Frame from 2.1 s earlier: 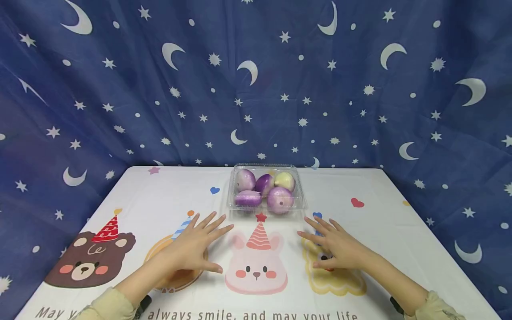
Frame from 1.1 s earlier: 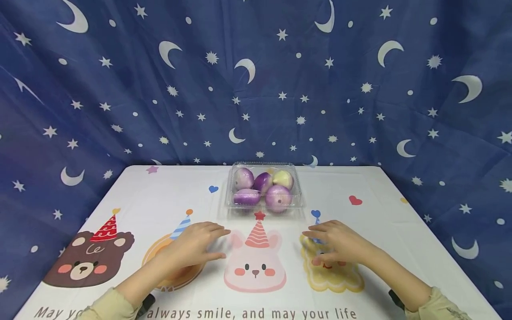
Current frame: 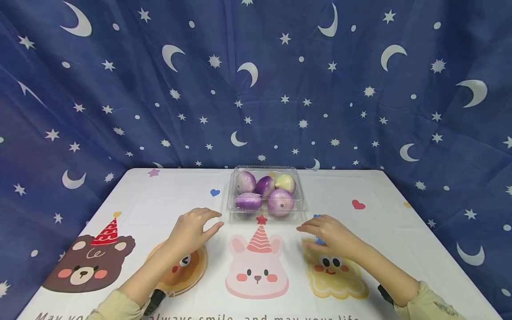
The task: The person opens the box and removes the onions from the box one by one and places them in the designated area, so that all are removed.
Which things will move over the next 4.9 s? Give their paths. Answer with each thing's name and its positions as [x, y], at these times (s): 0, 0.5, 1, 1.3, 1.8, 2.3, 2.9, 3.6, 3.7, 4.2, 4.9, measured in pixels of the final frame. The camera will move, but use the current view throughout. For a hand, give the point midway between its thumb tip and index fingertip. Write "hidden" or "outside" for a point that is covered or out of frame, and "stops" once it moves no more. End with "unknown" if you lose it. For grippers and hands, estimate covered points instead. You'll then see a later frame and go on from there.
left hand: [221, 220] [221, 203] [222, 199] [225, 202] [227, 203] [229, 202] [230, 204] [231, 203] [230, 201] [271, 223] [286, 215]
right hand: [301, 237] [290, 220] [279, 210] [269, 208] [264, 205] [267, 203] [271, 196] [309, 204] [310, 203] [306, 204] [302, 205]

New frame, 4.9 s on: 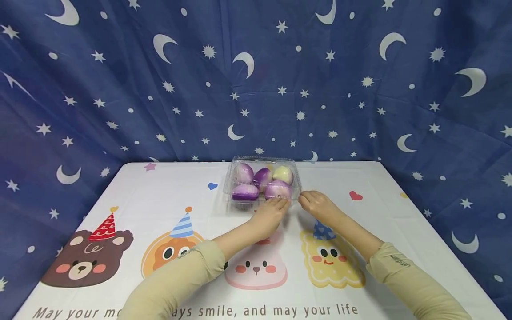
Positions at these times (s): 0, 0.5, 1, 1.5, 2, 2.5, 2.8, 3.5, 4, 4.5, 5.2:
left hand: [284, 209] [285, 211] [291, 219] [289, 205] [284, 203] [285, 202] [285, 200] [298, 202] [300, 202] [301, 203] [307, 211]
right hand: [300, 198] [303, 202] [304, 202] [300, 201] [302, 201] [303, 201] [302, 199] [305, 201] [303, 200] [304, 187] [311, 156]

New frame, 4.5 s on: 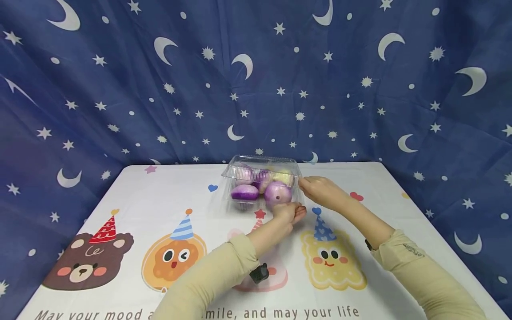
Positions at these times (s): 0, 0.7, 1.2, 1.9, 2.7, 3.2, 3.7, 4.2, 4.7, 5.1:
clear plastic clamshell box: [262, 184] [268, 186] [269, 185] [268, 184] [267, 187] [265, 189] [268, 193] [273, 197] stops
left hand: [301, 204] [307, 212] [309, 215] [282, 211] [239, 196] [234, 207] [241, 214] [249, 218] [246, 215] [245, 214]
right hand: [303, 188] [310, 157] [311, 145] [307, 143] [307, 150] [307, 155] [302, 166] [301, 171] [303, 175] [305, 174]

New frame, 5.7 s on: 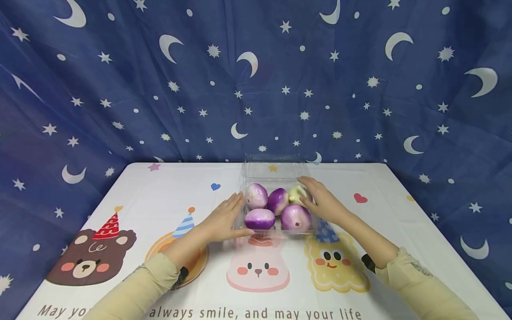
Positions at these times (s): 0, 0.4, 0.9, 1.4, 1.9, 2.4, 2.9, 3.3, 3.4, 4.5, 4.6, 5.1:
pale yellow onion: [298, 195] [298, 195] [298, 195] [298, 195] [298, 195] [297, 198] [301, 200] [302, 203] [302, 204] [306, 196] [307, 196] [309, 190]

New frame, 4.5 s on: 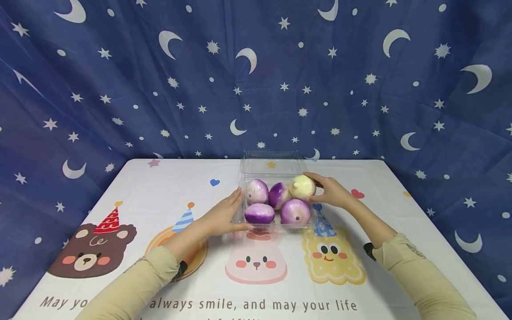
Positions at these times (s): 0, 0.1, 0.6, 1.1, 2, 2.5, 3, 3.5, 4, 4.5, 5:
pale yellow onion: [302, 187] [302, 187] [303, 183] [306, 180] [315, 177] [320, 178] [326, 176] [330, 176] [328, 177] stops
right hand: [304, 187] [304, 186] [306, 182] [309, 179] [318, 177] [323, 178] [331, 176] [333, 176] [332, 177] stops

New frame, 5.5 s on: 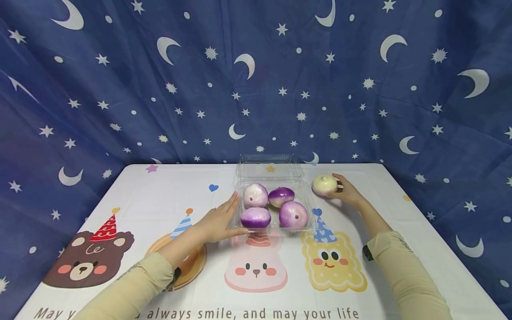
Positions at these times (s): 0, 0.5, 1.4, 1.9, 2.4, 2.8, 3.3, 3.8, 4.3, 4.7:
right hand: [329, 184] [330, 185] [331, 182] [324, 182] [310, 189] [301, 194] [295, 198] [291, 203] [290, 207] [288, 210]

